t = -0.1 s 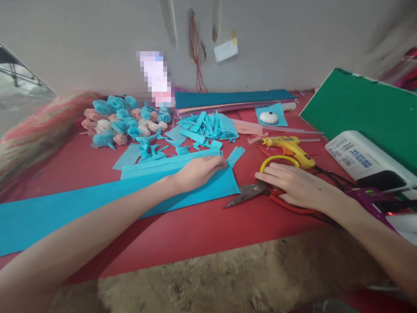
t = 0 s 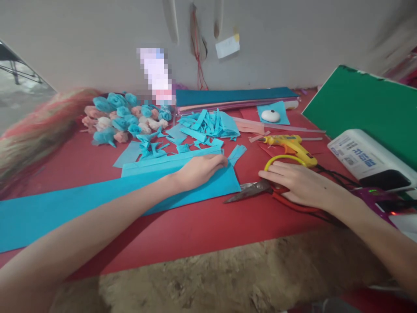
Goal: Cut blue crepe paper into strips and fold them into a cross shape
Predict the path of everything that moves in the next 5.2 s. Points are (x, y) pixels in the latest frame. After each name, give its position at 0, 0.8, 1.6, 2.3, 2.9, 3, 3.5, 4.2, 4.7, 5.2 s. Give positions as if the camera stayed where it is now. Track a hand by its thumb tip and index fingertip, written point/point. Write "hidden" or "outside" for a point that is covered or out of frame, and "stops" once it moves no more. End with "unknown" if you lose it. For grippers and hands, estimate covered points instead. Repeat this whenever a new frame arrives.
scissors with red and yellow handles: (266, 187) (256, 189) (248, 190) (250, 193) (249, 192) (249, 192) (253, 195) (239, 198) (258, 194) (252, 194)
long folded blue crepe paper sheet: (127, 200) (122, 200) (117, 200) (111, 203) (117, 204) (118, 204) (121, 204) (120, 205) (141, 198) (137, 200)
left hand: (222, 165)/(225, 168) (222, 165)/(225, 168) (221, 166)/(225, 167) (199, 183)/(206, 178) (202, 183)/(209, 179) (204, 183)/(210, 179) (203, 182)/(210, 179) (203, 182)/(210, 179) (199, 186)/(207, 182) (199, 188)/(208, 181)
right hand: (288, 183)/(260, 176) (275, 186)/(250, 178) (262, 189)/(241, 179) (266, 186)/(245, 182) (264, 188)/(242, 179) (264, 188)/(242, 179) (266, 192)/(248, 180) (253, 190)/(236, 186) (274, 192)/(257, 190) (266, 195)/(250, 184)

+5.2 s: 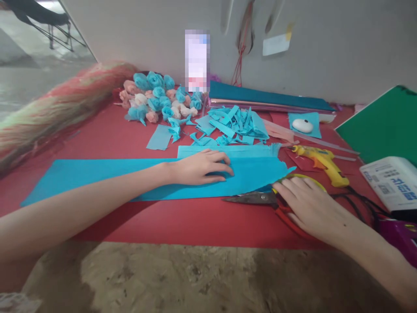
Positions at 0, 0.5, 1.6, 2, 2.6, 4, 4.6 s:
scissors with red and yellow handles: (274, 199) (264, 198) (251, 198) (266, 202) (266, 201) (246, 203) (235, 204)
long folded blue crepe paper sheet: (163, 179) (165, 179) (168, 179) (185, 181) (192, 182) stops
left hand: (224, 181)/(231, 177) (225, 181)/(232, 177) (225, 180)/(232, 176) (214, 187)/(224, 180) (211, 188)/(221, 180) stops
right hand: (288, 203)/(273, 189) (282, 194)/(264, 190) (269, 194)/(252, 188) (283, 197)/(265, 192) (280, 203)/(264, 188) (256, 197)/(245, 191) (247, 203)/(236, 190)

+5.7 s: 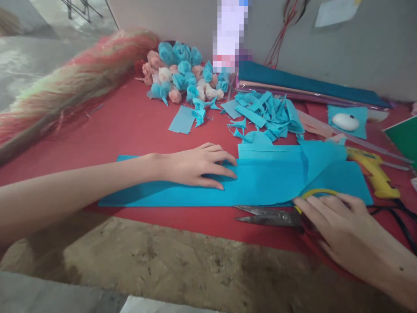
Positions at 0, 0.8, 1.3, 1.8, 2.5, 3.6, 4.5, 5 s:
scissors with red and yellow handles: (295, 219) (272, 212) (269, 210) (254, 213) (237, 210) (221, 215) (260, 222) (303, 218)
left hand: (222, 191)/(234, 181) (223, 191)/(235, 180) (222, 190)/(234, 179) (223, 191)/(235, 179) (223, 191)/(236, 179) (223, 190)/(235, 178) (223, 191)/(235, 179) (226, 212)/(220, 198)
right hand: (312, 220)/(292, 205) (287, 206)/(271, 199) (284, 214)/(270, 195) (267, 206)/(255, 197) (249, 210)/(237, 193) (233, 208)/(227, 201) (277, 231)/(254, 199) (328, 231)/(301, 201)

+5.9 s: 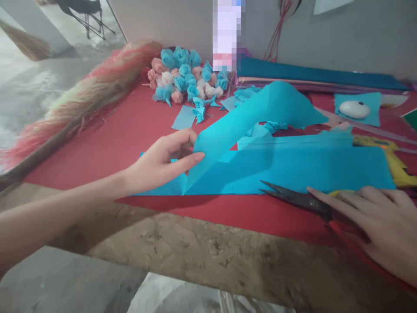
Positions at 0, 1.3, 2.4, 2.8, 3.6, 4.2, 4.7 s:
scissors with red and yellow handles: (324, 209) (262, 204) (220, 198) (222, 201) (204, 202) (194, 200) (193, 204)
long folded blue crepe paper sheet: (254, 172) (243, 173) (250, 170) (253, 171) (254, 170) (258, 172) (257, 172)
blue crepe paper strip: (251, 113) (231, 111) (208, 134) (207, 132) (205, 132) stops
left hand: (203, 156)/(192, 158) (203, 151)/(192, 157) (189, 168)/(195, 176) (189, 167)/(195, 176) (190, 166)/(194, 176) (189, 163)/(196, 172) (189, 163)/(194, 172)
right hand: (333, 211)/(309, 194) (274, 212)/(257, 184) (230, 194)/(216, 182) (228, 199)/(219, 185) (209, 196)/(206, 191) (201, 200)/(197, 198) (202, 200)/(202, 202)

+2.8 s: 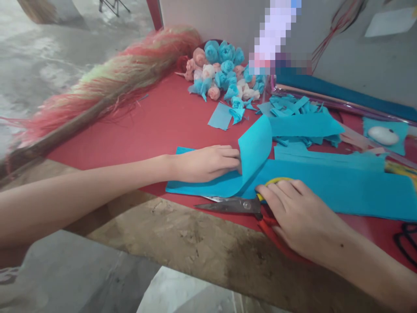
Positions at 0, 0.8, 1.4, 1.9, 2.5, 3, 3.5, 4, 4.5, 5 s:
scissors with red and yellow handles: (257, 207) (241, 206) (227, 201) (226, 206) (222, 203) (253, 236) (330, 155) (323, 152) stops
long folded blue crepe paper sheet: (290, 181) (288, 180) (290, 182) (287, 182) (287, 182) (285, 181) (334, 196) stops
blue crepe paper strip: (261, 135) (259, 135) (255, 135) (256, 135) (255, 133) (258, 133) (258, 128) (356, 127) (337, 146) (343, 170)
left hand: (235, 167)/(234, 178) (235, 167)/(234, 178) (235, 163)/(238, 173) (235, 163)/(236, 174) (235, 162)/(238, 173) (234, 163)/(234, 172) (239, 138)/(236, 147) (355, 140)/(328, 126) (279, 174)/(299, 167) (250, 172)/(237, 171)
right hand: (270, 206)/(258, 190) (256, 200)/(246, 195) (241, 203)/(235, 200) (243, 204)/(240, 205) (239, 195)/(232, 199) (272, 227)/(253, 215) (359, 157)/(341, 144) outside/(316, 152) outside outside

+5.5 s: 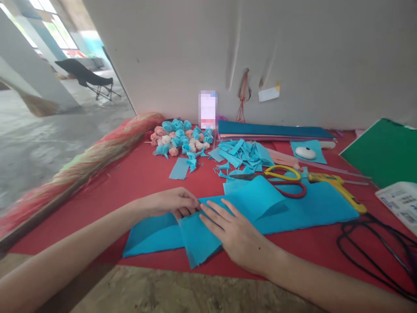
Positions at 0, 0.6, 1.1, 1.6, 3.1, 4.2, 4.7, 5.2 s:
blue crepe paper strip: (238, 213) (236, 215) (234, 219) (248, 210) (246, 197) (229, 198) (219, 206) (214, 220)
left hand: (204, 207)/(197, 216) (198, 226)/(202, 218) (199, 225)/(202, 215) (202, 216)/(205, 207) (202, 187)/(197, 188) (185, 188)/(177, 187) unknown
right hand: (218, 233)/(198, 218) (210, 245)/(197, 217) (267, 187)/(270, 186) (281, 190)/(280, 186) (287, 196)/(285, 187) (291, 196)/(287, 191) (285, 200)/(281, 190) (259, 215)/(255, 200)

